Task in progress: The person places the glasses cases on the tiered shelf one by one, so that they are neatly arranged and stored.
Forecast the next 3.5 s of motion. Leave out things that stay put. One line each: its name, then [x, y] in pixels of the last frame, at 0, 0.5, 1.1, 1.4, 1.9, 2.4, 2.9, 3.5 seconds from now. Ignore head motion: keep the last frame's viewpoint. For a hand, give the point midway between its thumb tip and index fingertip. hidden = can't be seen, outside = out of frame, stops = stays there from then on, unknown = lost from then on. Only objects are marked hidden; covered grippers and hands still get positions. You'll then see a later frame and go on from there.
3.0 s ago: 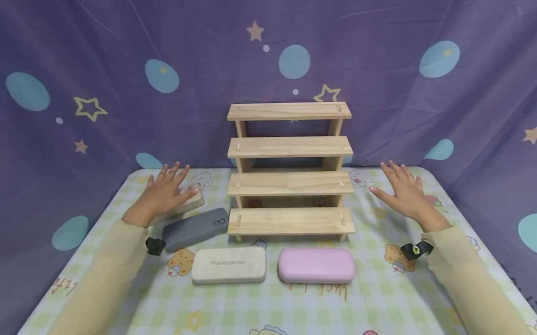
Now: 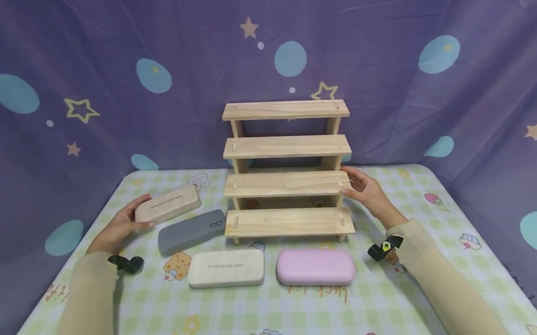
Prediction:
beige glasses case: [168, 205] [167, 206] [164, 201] [163, 190] [171, 164] [195, 143] [227, 124] [265, 102]
left hand: [146, 209] [145, 210] [141, 204] [140, 192] [147, 166] [170, 141] [201, 122] [238, 99]

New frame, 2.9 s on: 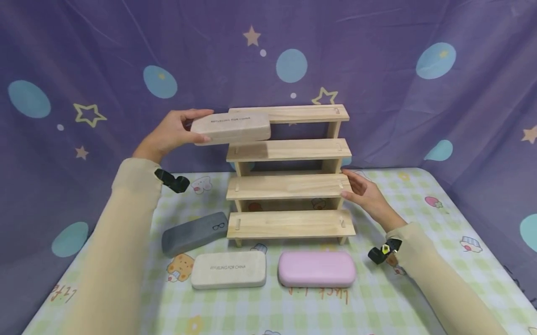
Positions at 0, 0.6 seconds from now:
beige glasses case: [231, 128] [267, 107]
left hand: [206, 126] [241, 104]

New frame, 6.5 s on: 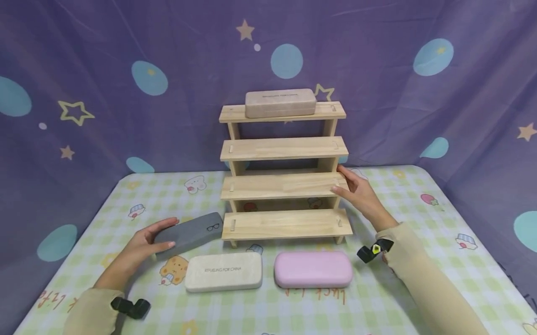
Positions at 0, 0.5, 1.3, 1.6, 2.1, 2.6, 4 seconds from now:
blue-grey glasses case: [189, 235] [189, 233] [189, 233] [189, 232] [182, 222] [174, 209] [244, 168]
left hand: [169, 231] [172, 237] [171, 235] [172, 233] [162, 226] [152, 211] [221, 165]

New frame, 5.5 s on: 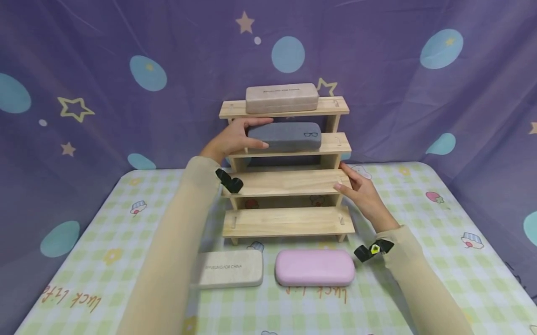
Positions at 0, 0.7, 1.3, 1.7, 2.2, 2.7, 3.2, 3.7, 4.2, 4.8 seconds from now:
left hand: [264, 132] [261, 133] [235, 143] [217, 173] [211, 213] [208, 246] [208, 260] [205, 267] [205, 266] [202, 263]

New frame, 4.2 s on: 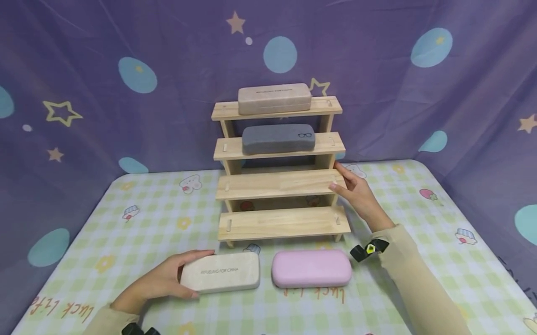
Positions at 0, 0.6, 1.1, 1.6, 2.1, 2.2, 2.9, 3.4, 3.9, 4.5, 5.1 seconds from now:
off-white glasses case: [220, 272] [217, 269] [210, 248] [228, 218] [249, 193] [254, 187] [281, 179] stops
left hand: [200, 271] [197, 267] [189, 246] [204, 218] [226, 192] [231, 187] [259, 178] [261, 177] [261, 175] [237, 179] [250, 208]

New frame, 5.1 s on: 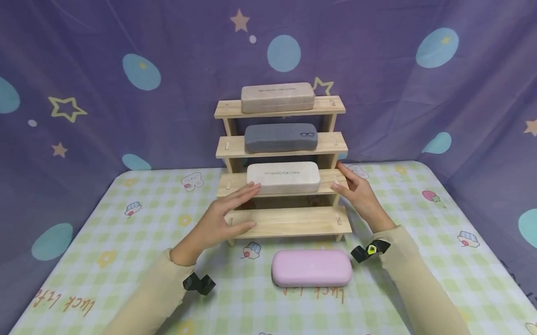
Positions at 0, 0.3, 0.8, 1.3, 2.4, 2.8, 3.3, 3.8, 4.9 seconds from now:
pink glasses case: [312, 268] [312, 268] [312, 268] [312, 268] [314, 271] [312, 270] [302, 257] [294, 244] [286, 222]
left hand: [251, 207] [260, 225] [282, 256] [286, 264] [292, 270] [289, 268] [278, 257] [271, 243] [265, 221]

